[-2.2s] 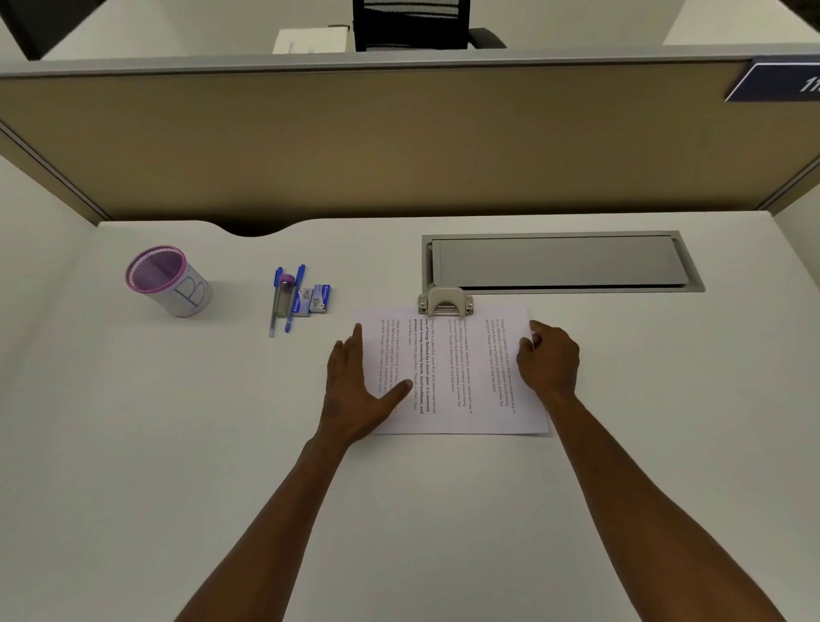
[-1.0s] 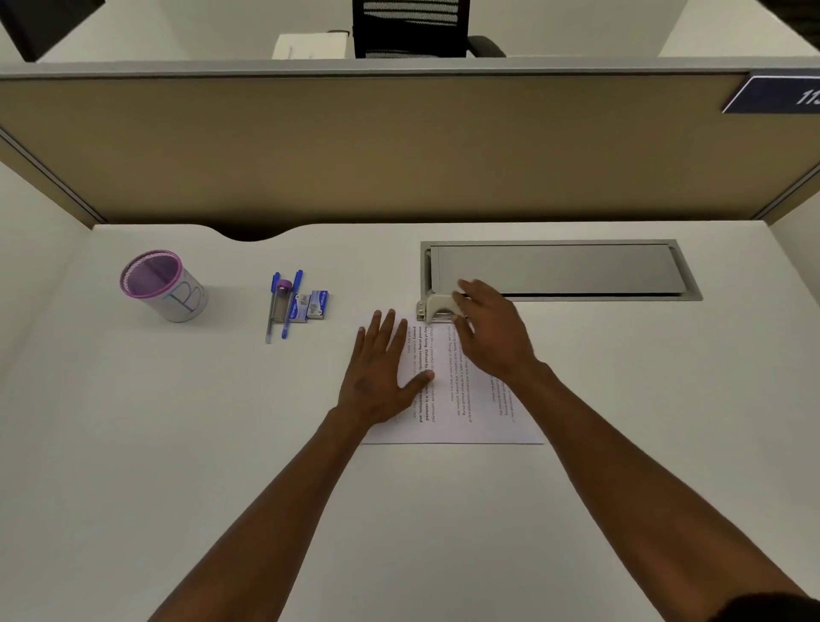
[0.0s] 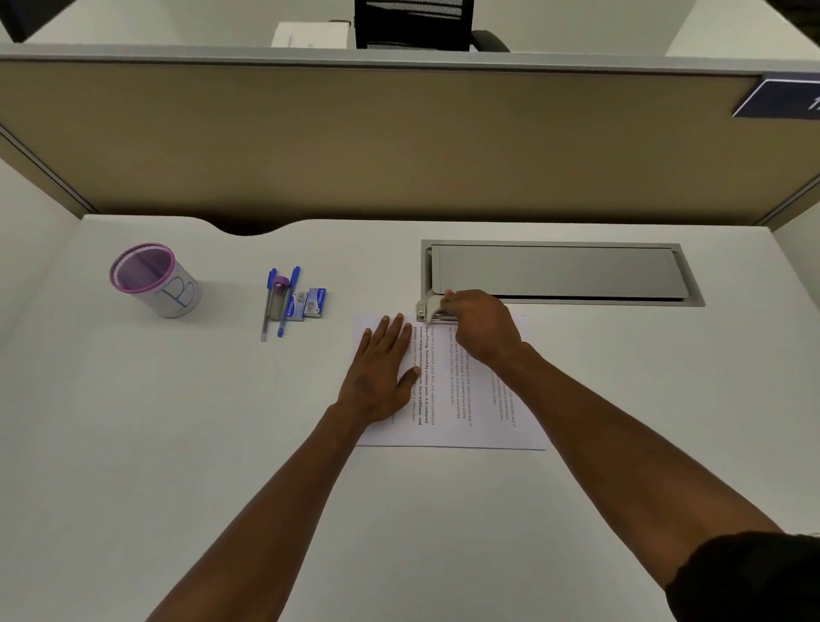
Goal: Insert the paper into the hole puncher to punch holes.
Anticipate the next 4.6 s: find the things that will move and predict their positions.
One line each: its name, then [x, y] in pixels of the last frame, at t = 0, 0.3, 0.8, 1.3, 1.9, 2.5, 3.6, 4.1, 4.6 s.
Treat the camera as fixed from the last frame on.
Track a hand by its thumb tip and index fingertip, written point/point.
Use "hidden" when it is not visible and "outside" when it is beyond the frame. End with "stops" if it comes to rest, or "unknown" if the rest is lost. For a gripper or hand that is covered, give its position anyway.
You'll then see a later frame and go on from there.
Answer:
left hand: [419, 367]/[406, 321] [418, 366]/[406, 321] [418, 366]/[406, 320] [417, 367]/[406, 322] [401, 354]/[367, 319] [387, 348]/[347, 318] [432, 337]/[423, 317] [425, 347]/[415, 317] [431, 318]/[431, 290]
right hand: [451, 325]/[444, 302] [449, 320]/[442, 302] [449, 314]/[442, 300] [451, 310]/[448, 297] [523, 357]/[549, 345] [513, 341]/[531, 346] [524, 350]/[534, 338] [514, 338]/[541, 319] [490, 323]/[487, 320]

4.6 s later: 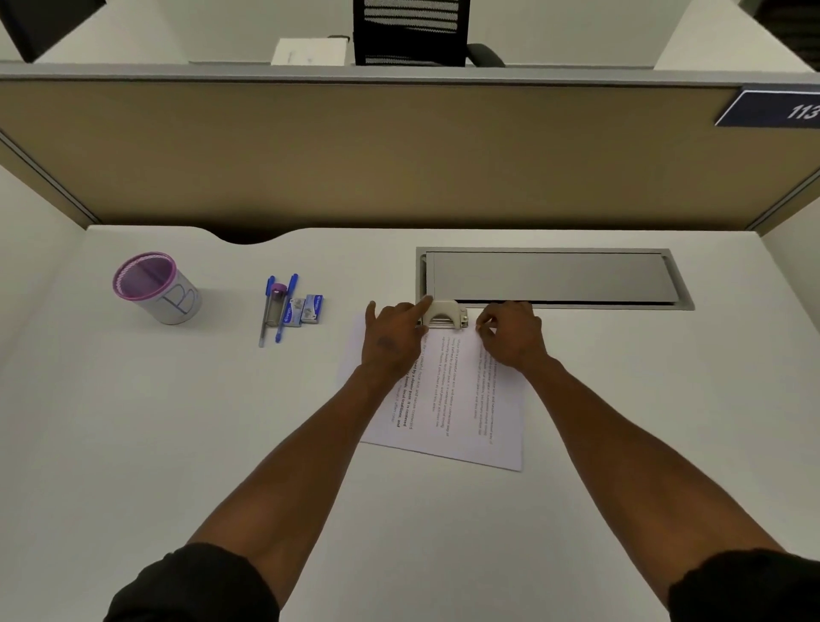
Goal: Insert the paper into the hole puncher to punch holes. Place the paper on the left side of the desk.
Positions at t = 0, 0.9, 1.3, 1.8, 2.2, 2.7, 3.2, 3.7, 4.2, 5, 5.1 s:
stack of printed paper: [436, 390] [426, 410] [411, 430] [374, 441] [341, 419] [268, 412] [199, 411] [211, 417] [211, 404] [228, 404] [224, 403]
left hand: [424, 323]/[425, 296] [419, 329]/[413, 305] [412, 361]/[411, 350] [346, 374]/[348, 383] [270, 390]/[284, 401] [179, 416]/[190, 401] [132, 426]/[130, 420] [144, 436]/[138, 424] [124, 434]/[122, 424] [126, 428]/[139, 417] [127, 426]/[153, 407]
right hand: [482, 327]/[480, 325] [476, 343]/[473, 346] [453, 354]/[450, 357] [423, 349]/[435, 327] [402, 416]/[407, 398] [331, 394]/[323, 378] [261, 416]/[259, 392] [281, 415]/[288, 409] [300, 408]/[301, 385] [317, 406]/[302, 386] [310, 404]/[303, 384]

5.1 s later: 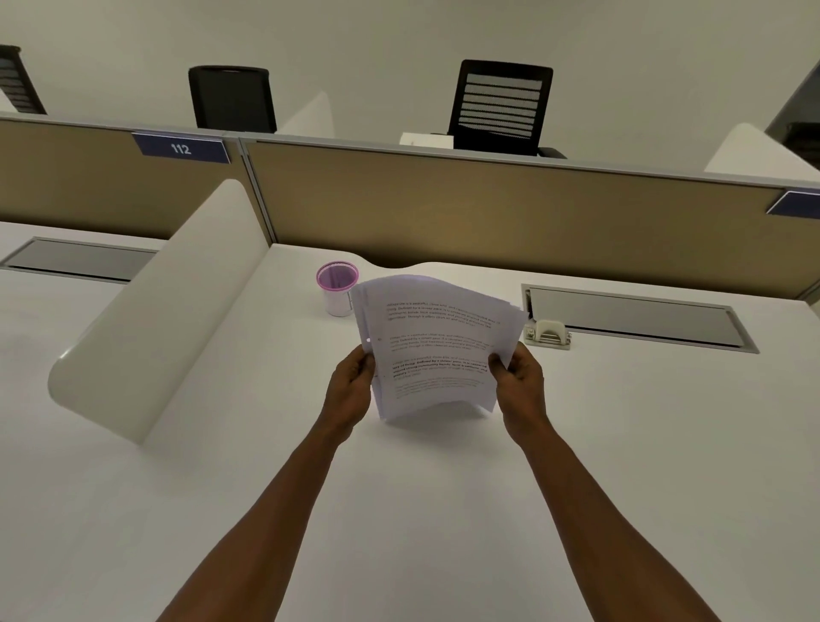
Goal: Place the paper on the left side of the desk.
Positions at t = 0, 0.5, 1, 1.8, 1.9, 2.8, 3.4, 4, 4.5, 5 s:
stack of printed paper: [434, 349] [439, 334] [433, 341] [436, 349] [436, 350] [438, 328] [441, 335] [438, 356] [438, 341] [430, 342]
left hand: [372, 355]/[392, 344] [376, 355]/[388, 340] [365, 353]/[384, 342] [372, 361]/[390, 344] [372, 361]/[389, 346] [372, 349]/[376, 344] [368, 357]/[369, 357] [382, 351]/[399, 351] [382, 363]/[390, 334] [378, 356]/[383, 336]
right hand: [490, 358]/[486, 344] [491, 344]/[489, 334] [483, 346]/[484, 340] [488, 356]/[484, 340] [488, 357]/[483, 341] [489, 340]/[487, 332] [500, 349]/[502, 335] [485, 351]/[486, 346] [488, 345]/[484, 334] [480, 347]/[477, 338]

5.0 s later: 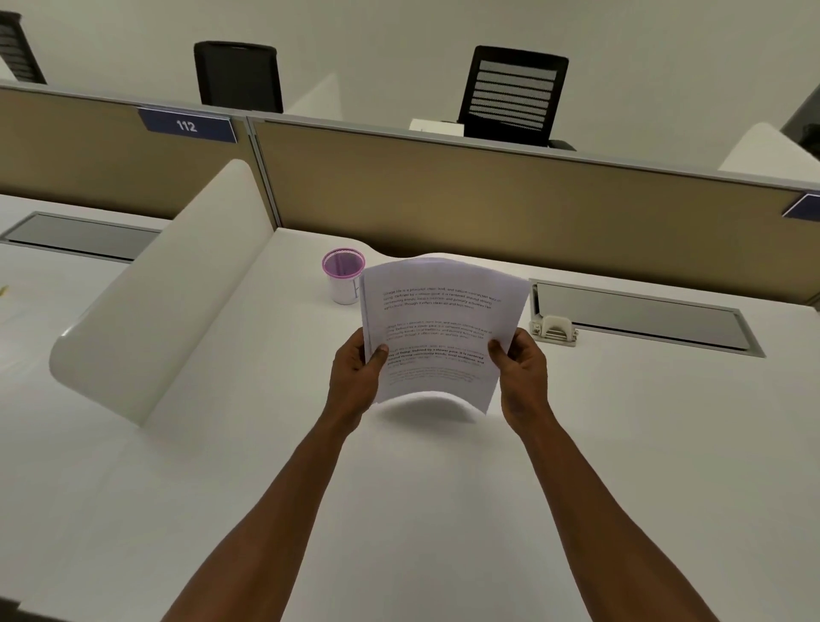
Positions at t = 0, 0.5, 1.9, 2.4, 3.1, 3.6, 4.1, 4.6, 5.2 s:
stack of printed paper: [438, 333] [440, 342] [374, 352] [320, 389] [260, 368] [252, 365] [243, 365] stops
left hand: [386, 346]/[391, 326] [388, 345]/[392, 329] [308, 348]/[307, 338] [261, 382]/[267, 367] [197, 361]/[210, 342] [200, 357]/[202, 334] [207, 348]/[193, 337] [213, 350]/[192, 338] [220, 351]/[189, 337]
right hand: [489, 341]/[487, 331] [479, 347]/[480, 331] [412, 352]/[417, 336] [347, 361]/[357, 355] [309, 353]/[301, 357] [306, 363]/[295, 359] [292, 359]/[290, 355] [287, 364]/[283, 361] [297, 365]/[293, 358]

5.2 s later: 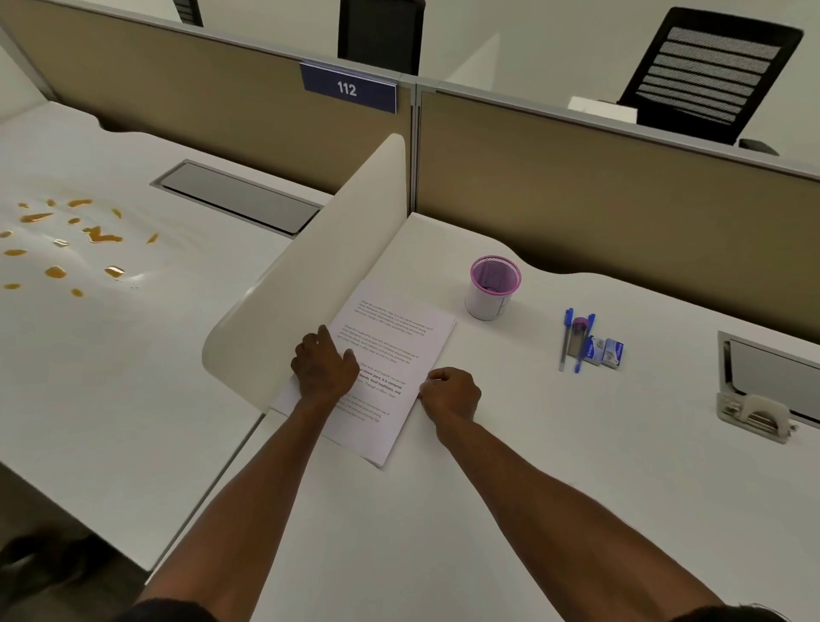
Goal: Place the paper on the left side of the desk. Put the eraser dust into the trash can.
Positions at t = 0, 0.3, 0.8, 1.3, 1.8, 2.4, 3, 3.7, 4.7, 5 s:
left hand: [350, 353]/[320, 330] [351, 356]/[321, 332] [360, 359]/[326, 336] [507, 460]/[506, 434] [582, 488]/[587, 479] [571, 486]/[571, 471] [585, 477]/[585, 484] [565, 441]/[575, 442] [486, 265]/[488, 264] [490, 268]/[489, 268]
right hand: [430, 390]/[425, 379] [429, 388]/[424, 378] [433, 387]/[434, 377] [633, 472]/[629, 462] [608, 497]/[595, 490] [621, 494]/[612, 477] [597, 485]/[590, 490] [622, 450]/[617, 446] [510, 263]/[505, 262] [500, 267]/[500, 267]

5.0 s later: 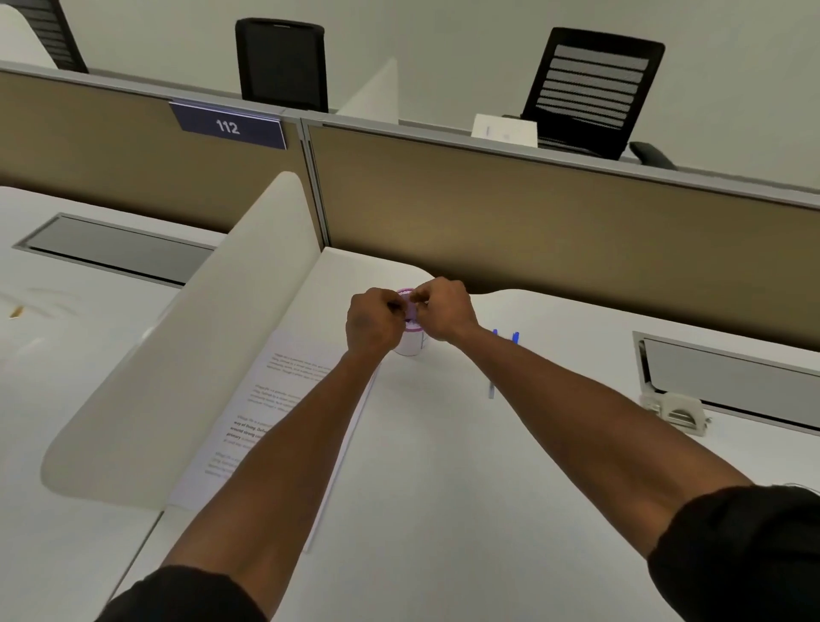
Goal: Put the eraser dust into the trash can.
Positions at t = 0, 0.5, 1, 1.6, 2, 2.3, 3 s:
left hand: [402, 305]/[402, 304] [399, 301]/[397, 304] [514, 493]/[515, 487] [499, 526]/[486, 484] [488, 515]/[470, 472] [448, 479]/[423, 435] [443, 478]/[421, 435]
right hand: [411, 303]/[412, 301] [457, 319]/[455, 321] [539, 501]/[536, 498] [536, 520]/[532, 527] [517, 495]/[514, 505] [451, 336]/[448, 338] [411, 309]/[409, 308]

